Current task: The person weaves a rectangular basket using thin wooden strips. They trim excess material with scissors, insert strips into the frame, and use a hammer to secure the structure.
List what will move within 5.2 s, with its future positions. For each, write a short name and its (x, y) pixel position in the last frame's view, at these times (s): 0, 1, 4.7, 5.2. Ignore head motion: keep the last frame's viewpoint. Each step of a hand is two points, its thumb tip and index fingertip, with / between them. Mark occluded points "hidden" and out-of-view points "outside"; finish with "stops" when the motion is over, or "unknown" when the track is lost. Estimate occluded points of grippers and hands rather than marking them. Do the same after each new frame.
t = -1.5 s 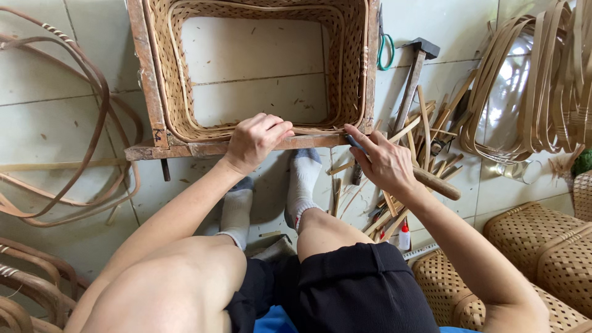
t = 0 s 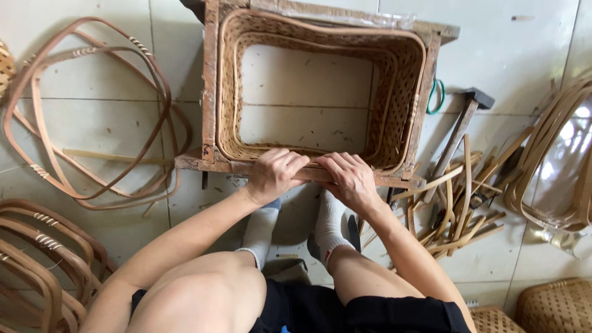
right hand: (320, 184)/(318, 160) (319, 188)/(316, 163) outside outside

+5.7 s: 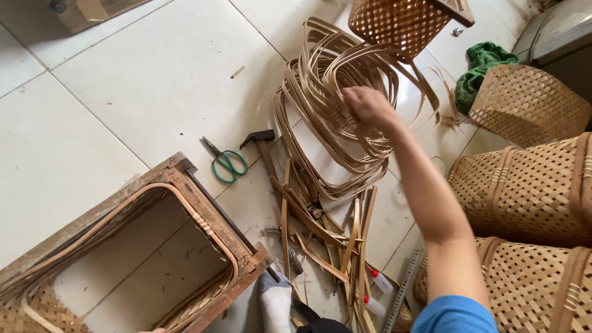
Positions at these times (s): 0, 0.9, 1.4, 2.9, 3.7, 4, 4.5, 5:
thin bent bamboo strip: (370, 79) (388, 97) (396, 82) (76, 231) (55, 219) (57, 214) (60, 215) (75, 202)
left hand: (180, 332)/(160, 315) (167, 321)/(158, 298) (161, 327)/(155, 315) outside outside outside outside outside
right hand: (346, 89)/(350, 109) (391, 141)/(392, 135) (384, 125)/(385, 120) outside (161, 331)/(150, 329) (167, 325)/(157, 325) (156, 332)/(150, 332) (150, 220)/(139, 209)

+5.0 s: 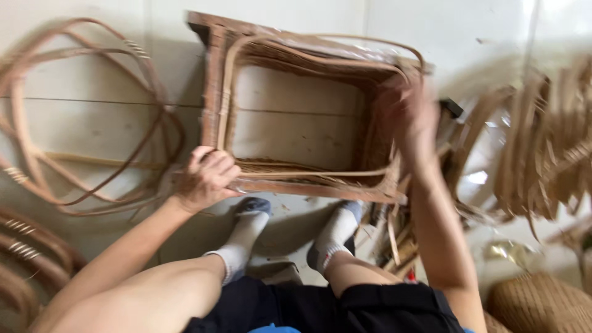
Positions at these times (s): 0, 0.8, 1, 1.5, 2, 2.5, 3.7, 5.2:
thin bent bamboo strip: (338, 37) (328, 79) (325, 78) (321, 83) (320, 89) (311, 101) (319, 103) (319, 106)
left hand: (242, 196)/(235, 173) (244, 192)/(237, 171) (244, 191)/(238, 171) (244, 191)/(238, 171) (245, 192)/(237, 169) (246, 197)/(234, 171) (255, 200)/(239, 176) (252, 200)/(239, 177)
right hand: (379, 101)/(379, 85) (413, 68)/(416, 70) (409, 66)/(410, 69) (413, 80)/(413, 78) (370, 208)/(370, 159) (365, 196)/(365, 181) (312, 183)/(307, 176) (387, 165)/(417, 142)

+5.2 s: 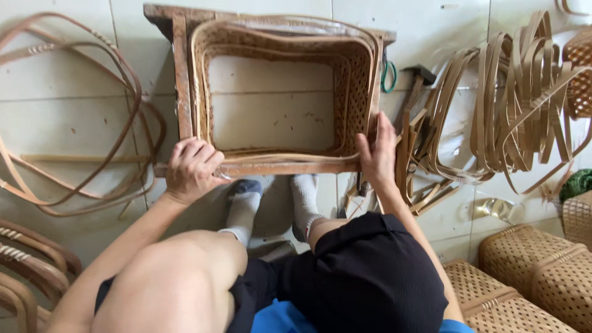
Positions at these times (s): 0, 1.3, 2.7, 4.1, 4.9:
thin bent bamboo strip: (287, 83) (283, 78) (280, 99) (274, 104) (274, 105)
left hand: (234, 183)/(218, 161) (286, 60)/(300, 19) (288, 42)/(294, 35) (292, 65)/(293, 65) (286, 74)/(289, 78)
right hand: (358, 134)/(382, 109) (296, 41)/(296, 25) (359, 122)/(368, 106) (357, 123)/(369, 101) (364, 106)/(366, 102)

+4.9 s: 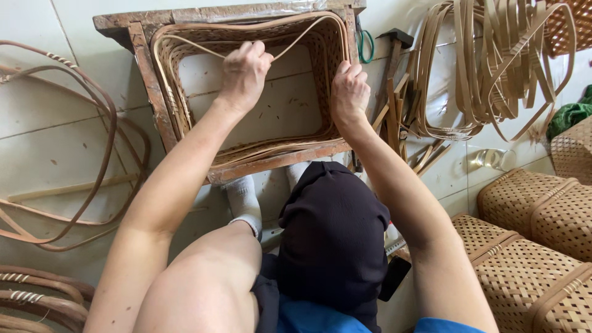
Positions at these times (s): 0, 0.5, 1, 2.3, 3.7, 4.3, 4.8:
thin bent bamboo strip: (257, 93) (252, 92) (258, 82) (253, 87) (248, 90) (248, 96) (244, 99)
left hand: (264, 58)/(267, 61) (241, 53)/(240, 54) (161, 74)/(137, 69) (272, 55)/outside (268, 47)/(242, 8) (266, 53)/(236, 15) (263, 47)/(236, 11)
right hand: (347, 77)/(349, 73) (254, 68)/(246, 43) (228, 60)/(235, 61) (246, 155)/(245, 144) (234, 151)/(241, 146) (231, 152)/(243, 146) (229, 158)/(238, 150)

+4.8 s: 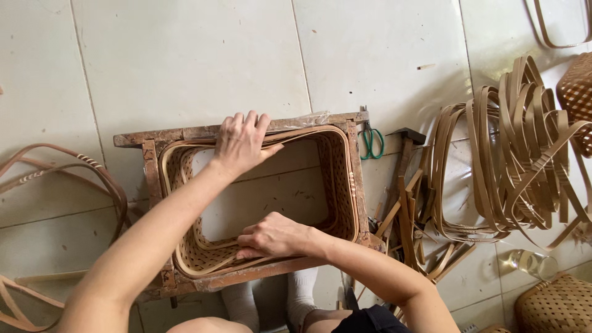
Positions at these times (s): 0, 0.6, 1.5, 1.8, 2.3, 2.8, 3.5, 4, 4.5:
thin bent bamboo strip: (259, 197) (257, 187) (270, 188) (272, 182) (268, 183) (271, 183) (269, 185) (270, 185) (266, 189)
left hand: (282, 148)/(260, 117) (288, 237)/(287, 231) (288, 266)/(289, 229) (285, 254)/(283, 228) (285, 260)/(282, 230) (283, 260)/(282, 236) (281, 253)/(281, 236) (277, 249)/(280, 236) (283, 252)/(280, 236)
right hand: (237, 260)/(249, 245) (354, 236)/(356, 226) (243, 209)/(241, 198) (163, 195)/(189, 192) (168, 196)/(183, 202) (173, 195)/(189, 200) (174, 191)/(190, 197) (172, 196)/(188, 199) (185, 193)/(189, 190)

